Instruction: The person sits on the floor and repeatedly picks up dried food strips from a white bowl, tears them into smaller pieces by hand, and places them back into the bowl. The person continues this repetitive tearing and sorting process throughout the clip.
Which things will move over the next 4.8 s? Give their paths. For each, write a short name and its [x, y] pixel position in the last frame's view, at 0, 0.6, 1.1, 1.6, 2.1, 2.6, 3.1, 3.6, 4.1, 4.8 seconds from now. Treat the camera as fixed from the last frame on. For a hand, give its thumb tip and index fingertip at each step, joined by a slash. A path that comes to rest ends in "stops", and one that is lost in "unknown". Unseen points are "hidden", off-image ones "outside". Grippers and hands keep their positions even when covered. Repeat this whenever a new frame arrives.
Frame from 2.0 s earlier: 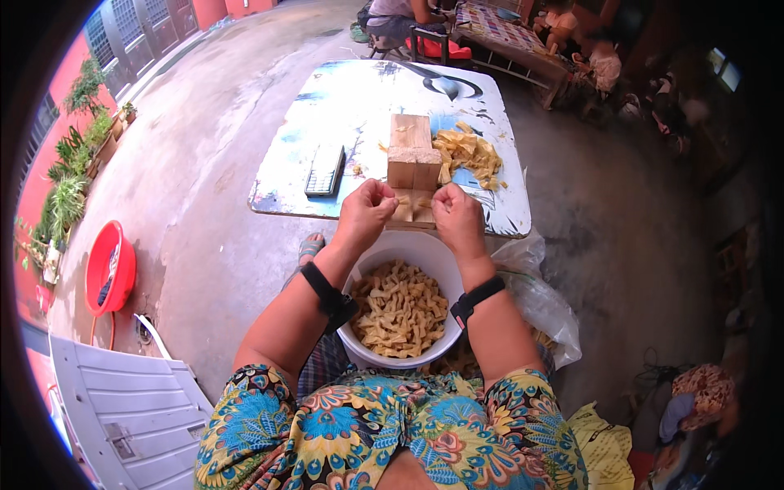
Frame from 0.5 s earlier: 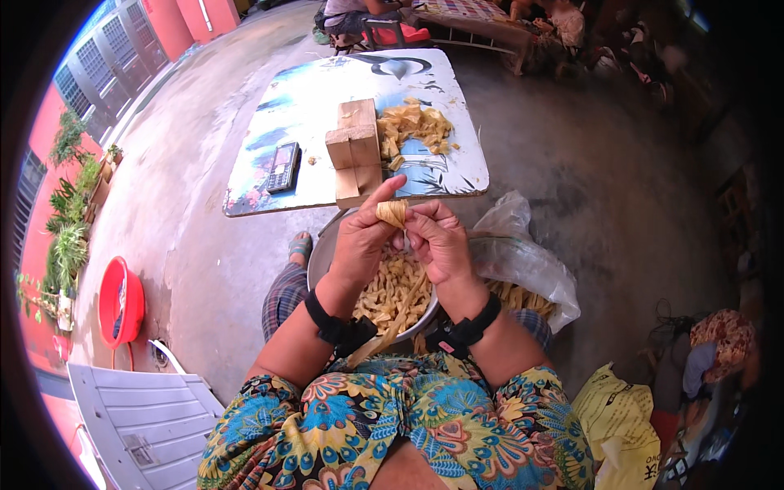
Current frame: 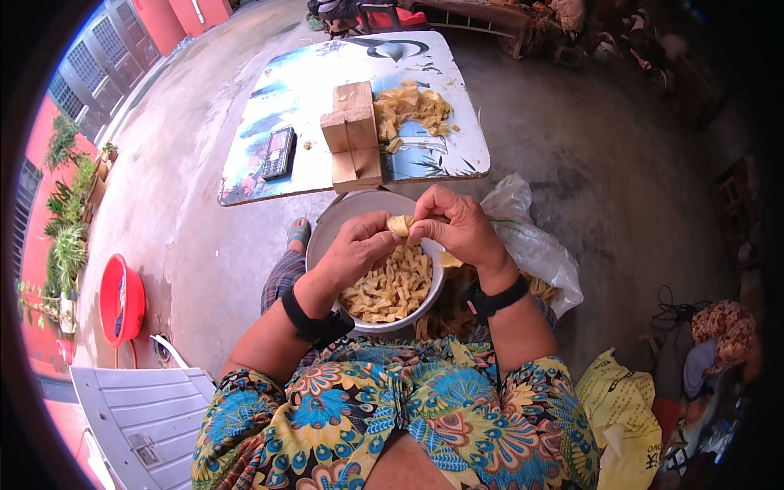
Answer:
yellow tofu skin strip: [401, 225] [401, 219] [370, 187] [383, 178] [411, 193] [389, 195] [385, 200] [388, 236] [390, 247] [400, 216]
left hand: [396, 237]/[397, 243] [407, 228]/[404, 213] [346, 187]/[339, 185] [358, 188]/[354, 168] [357, 227]/[389, 205] [379, 202]/[398, 183] [389, 208]/[400, 192] [387, 246]/[384, 248] [380, 248]/[373, 250] [383, 232]/[395, 200]
right hand: [412, 225]/[421, 219] [414, 212]/[424, 210] [390, 188]/[395, 188] [393, 178]/[397, 178] [429, 190]/[428, 184] [391, 220]/[388, 215] [397, 211]/[397, 207] [396, 243]/[406, 235] [409, 242]/[417, 241] [425, 214]/[427, 214]

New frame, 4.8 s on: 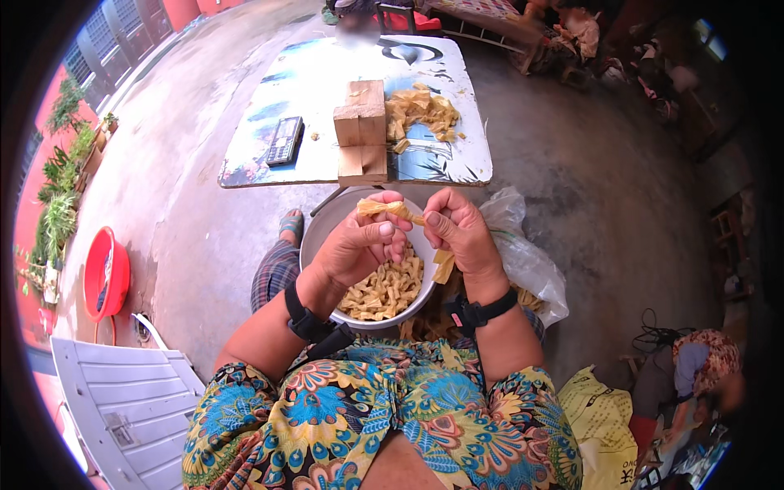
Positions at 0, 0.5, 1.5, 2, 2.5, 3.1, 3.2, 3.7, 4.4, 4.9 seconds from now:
yellow tofu skin strip: [404, 214] [367, 222] [467, 208] [461, 200] [419, 236] [401, 210] [401, 206] [411, 208] [390, 244] [386, 248]
left hand: [386, 228]/[400, 198] [387, 231]/[383, 226] [443, 244]/[440, 245] [416, 245]/[433, 230] [397, 237]/[414, 214] [393, 213]/[412, 201] [396, 211]/[413, 197] [410, 215]/[423, 201] [384, 255]/[384, 252] [379, 256]/[384, 255]
right hand: [429, 214]/[430, 215] [396, 241]/[399, 250] [475, 193]/[467, 191] [464, 194]/[459, 195] [423, 235]/[413, 237] [402, 230]/[401, 227] [403, 229]/[400, 227] [422, 212]/[422, 210] [399, 256]/[407, 245] [395, 250]/[402, 250]

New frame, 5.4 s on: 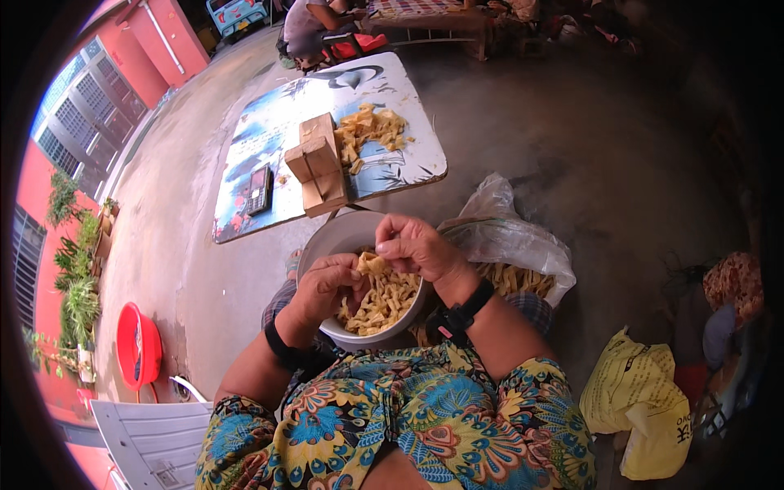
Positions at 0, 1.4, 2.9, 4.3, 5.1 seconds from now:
yellow tofu skin strip: [372, 263] [353, 244] [350, 257] hidden hidden
left hand: [355, 273]/[358, 284] [348, 246]/[343, 251] [336, 260]/[328, 256] [376, 275]/[382, 281] [447, 242]/[447, 197]
right hand: [383, 245]/[388, 242] [366, 244]/[365, 234] [365, 250]/[369, 246] [458, 316]/[456, 311] [486, 202]/[479, 206]

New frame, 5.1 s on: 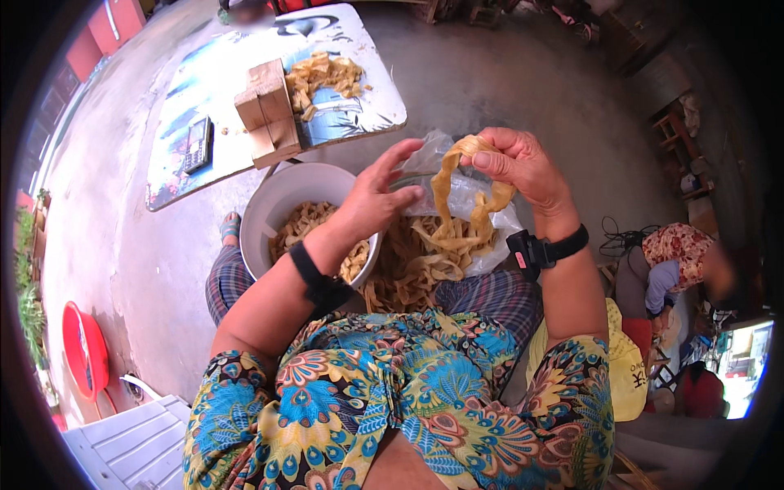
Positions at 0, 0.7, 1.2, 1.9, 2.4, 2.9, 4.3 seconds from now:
long yellow tofu skin strip: [463, 153] [511, 187] [396, 225] [375, 217] [355, 192] [335, 196] [334, 229]
left hand: [422, 193]/[421, 148] [391, 254]/[400, 259] [338, 223]/[343, 226] [358, 224]/[368, 218] [327, 229]/[351, 201] [319, 211]/[344, 177] [333, 241]/[328, 241]
right hand: [477, 154]/[466, 157] [644, 93]/[635, 81] [474, 132]/[474, 126] [373, 218]/[370, 183] [375, 186]/[373, 180] [341, 221]/[338, 219] [349, 240]/[353, 223]

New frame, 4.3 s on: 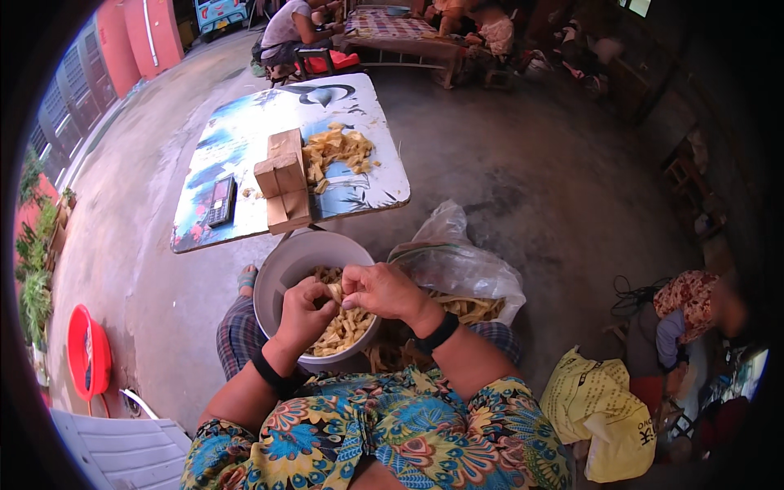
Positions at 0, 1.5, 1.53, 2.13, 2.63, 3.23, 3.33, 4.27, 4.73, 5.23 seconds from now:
long yellow tofu skin strip: [334, 293] [291, 207] [288, 201] [315, 246] [308, 243] [298, 258] [309, 257] [317, 276] [323, 282] [330, 294]
left hand: [333, 304]/[329, 302] [277, 211]/[273, 211] [276, 206]/[272, 207] [287, 246]/[295, 221] [296, 268]/[310, 234] [299, 258]/[309, 243] [299, 260]/[308, 252] [316, 283]/[321, 279] [320, 288]/[314, 291] [324, 301]/[328, 310]
right hand: [346, 303]/[351, 289] [304, 204]/[307, 203] [301, 198]/[304, 197] [318, 248]/[319, 243] [315, 269]/[309, 256] [306, 276]/[306, 276] [315, 265]/[313, 266] [330, 281]/[333, 264] [337, 285]/[340, 274] [339, 296]/[342, 289]

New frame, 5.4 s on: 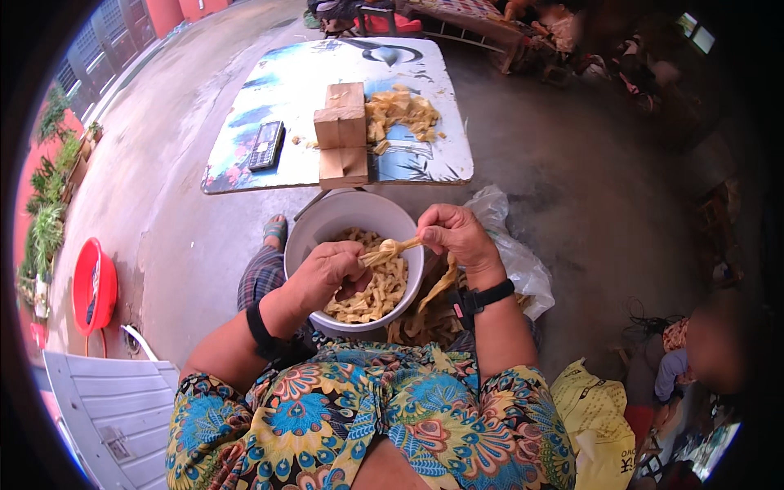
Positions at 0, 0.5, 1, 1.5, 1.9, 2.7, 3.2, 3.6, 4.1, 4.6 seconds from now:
long yellow tofu skin strip: [404, 246] [368, 233] [347, 158] [369, 198] [395, 206] [397, 200] [395, 200] [377, 215] [375, 245] [366, 218]
left hand: [356, 262]/[351, 278] [364, 236]/[358, 230] [328, 159]/[327, 158] [369, 205]/[373, 173] [343, 209]/[350, 211] [373, 238]/[410, 188] [388, 207]/[396, 192] [375, 219]/[388, 199] [370, 247]/[370, 253] [359, 225]/[359, 213]
right hand: [419, 231]/[421, 232] [379, 231]/[384, 230] [365, 158]/[367, 157] [379, 185]/[374, 186] [426, 208]/[418, 207] [402, 229]/[388, 223] [405, 206]/[403, 201] [387, 228]/[388, 218] [382, 247]/[392, 241] [380, 205]/[387, 211]

